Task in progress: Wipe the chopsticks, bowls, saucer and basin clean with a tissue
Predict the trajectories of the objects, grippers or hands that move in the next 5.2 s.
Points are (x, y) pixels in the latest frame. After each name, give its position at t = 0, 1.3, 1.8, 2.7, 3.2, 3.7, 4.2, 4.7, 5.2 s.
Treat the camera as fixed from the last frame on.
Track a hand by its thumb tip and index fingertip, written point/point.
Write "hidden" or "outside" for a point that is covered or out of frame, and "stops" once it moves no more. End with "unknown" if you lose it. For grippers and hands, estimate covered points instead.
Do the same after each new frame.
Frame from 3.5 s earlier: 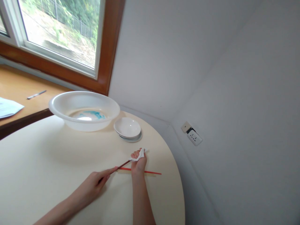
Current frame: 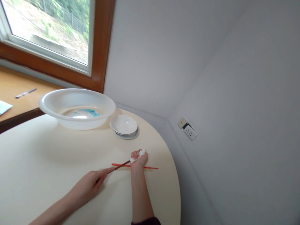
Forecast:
dark brown chopstick: (118, 167) (118, 167) (118, 167) (118, 167) (117, 163) (105, 153) (101, 151) (101, 154) (101, 154)
white tissue: (140, 155) (140, 155) (140, 155) (141, 155) (151, 156) stops
left hand: (107, 176)/(118, 168) (106, 175)/(117, 167) (107, 175)/(117, 167) (107, 174)/(118, 167) (106, 172)/(112, 169) (93, 161)/(98, 158) (88, 161)/(95, 155) (87, 162)/(95, 157) (85, 163)/(94, 158)
right hand: (142, 149)/(142, 154) (142, 149)/(141, 153) (143, 149)/(142, 152) (144, 148)/(142, 152) (155, 149)/(153, 154) stops

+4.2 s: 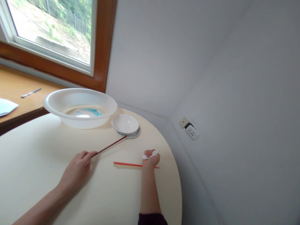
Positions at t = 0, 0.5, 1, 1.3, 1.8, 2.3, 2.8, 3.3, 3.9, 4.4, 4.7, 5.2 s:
dark brown chopstick: (103, 150) (103, 152) (103, 153) (104, 154) (104, 154) (101, 156) stops
left hand: (91, 160)/(97, 154) (90, 161)/(97, 156) (88, 161)/(96, 156) (88, 161)/(96, 157) (88, 161)/(96, 156) (98, 162)/(104, 162) (114, 161)/(118, 162) (115, 161)/(117, 165) (115, 161)/(117, 165) (113, 164)/(116, 165) (115, 165)/(117, 166) (115, 166)/(118, 168)

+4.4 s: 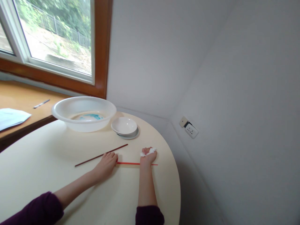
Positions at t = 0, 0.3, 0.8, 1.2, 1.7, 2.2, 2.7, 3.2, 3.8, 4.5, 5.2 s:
red chopstick: (135, 164) (134, 160) (134, 163) (134, 164) (134, 163) (130, 156) (121, 139) (115, 143) (120, 150) (119, 157) (119, 157)
white tissue: (150, 152) (150, 152) (149, 152) (150, 152) (149, 151) (141, 155) (132, 154) (110, 149) (110, 162) (127, 153) (143, 152)
left hand: (113, 163)/(116, 164) (114, 164)/(117, 165) (115, 165)/(117, 166) (118, 165)/(118, 168) (116, 165)/(118, 167) (116, 156)/(116, 160) (105, 151)/(102, 158) (100, 158)/(100, 165) (103, 163)/(100, 170) (106, 165)/(100, 173) (100, 160)/(96, 169)
right hand: (154, 148)/(152, 150) (153, 149)/(152, 150) (152, 149)/(152, 151) (153, 148)/(152, 151) (152, 147)/(151, 150) (141, 145)/(140, 151) (131, 145)/(126, 148) (116, 142)/(113, 138) (110, 147)/(111, 153) (128, 141)/(129, 149) (146, 141)/(147, 148)

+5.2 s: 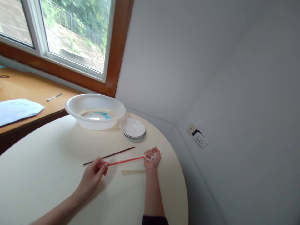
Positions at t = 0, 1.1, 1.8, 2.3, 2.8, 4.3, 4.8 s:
red chopstick: (127, 161) (83, 154) (102, 158) (93, 155) (101, 151) (120, 162) (123, 162)
white tissue: (151, 157) (118, 161) (112, 163) (106, 158) (114, 152) (131, 149) (136, 150)
left hand: (110, 162)/(105, 172) (102, 152)/(101, 160) (109, 162)/(107, 162) (102, 154)/(99, 157) (104, 153)/(104, 154) (116, 166)/(108, 175) (116, 167)/(107, 177)
right hand: (155, 146)/(155, 154) (123, 148)/(122, 154) (120, 146)/(109, 151) (108, 154)/(103, 152) (117, 149)/(114, 146) (131, 140)/(128, 152) (139, 141)/(135, 151)

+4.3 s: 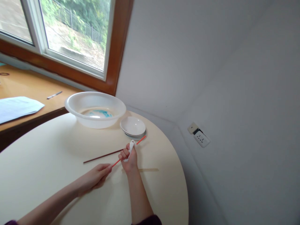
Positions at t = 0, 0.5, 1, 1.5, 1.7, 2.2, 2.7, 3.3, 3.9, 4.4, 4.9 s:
red chopstick: (120, 160) (122, 160) (125, 163) (126, 165) (125, 163) (123, 162) (120, 161) (115, 158) (112, 156) stops
white tissue: (131, 148) (136, 148) (147, 149) (154, 150) (154, 150) (150, 148) (149, 147) (154, 148) stops
left hand: (115, 165)/(108, 174) (116, 166)/(107, 175) (117, 169)/(106, 178) (115, 170)/(104, 178) (114, 167)/(104, 176) (109, 169)/(108, 172) (105, 166)/(107, 169) (101, 161)/(103, 165) (100, 161)/(106, 162) (98, 161)/(104, 161) (113, 176)/(124, 169)
right hand: (131, 139)/(128, 151) (139, 139)/(135, 150) (149, 141)/(147, 150) (155, 144)/(153, 152) (155, 143)/(152, 152) (152, 143)/(147, 151) (148, 143)/(144, 151) (155, 145)/(148, 153) stops

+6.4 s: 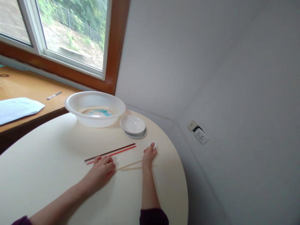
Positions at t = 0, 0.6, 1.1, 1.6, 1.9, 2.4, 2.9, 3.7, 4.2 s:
cream chopstick: (133, 164) (131, 167) (129, 165) (126, 152) (126, 154) (125, 152) (124, 150) (121, 148) (120, 146)
white tissue: (154, 146) (154, 146) (151, 147) (152, 147) (150, 146) (148, 146) (146, 143) (144, 141) (144, 141)
left hand: (112, 169)/(113, 172) (111, 166)/(112, 171) (108, 164)/(111, 167) (106, 156)/(106, 158) (107, 157)/(107, 159) (106, 156)/(106, 158) (106, 156)/(106, 158) (106, 153)/(104, 157) (106, 153)/(104, 157)
right hand: (155, 142)/(148, 150) (155, 142)/(148, 148) (157, 143)/(151, 140) (160, 144)/(154, 140) (157, 144)/(152, 139) (155, 143)/(150, 138) (152, 141)/(146, 137) (147, 144)/(146, 136) (147, 144)/(146, 137)

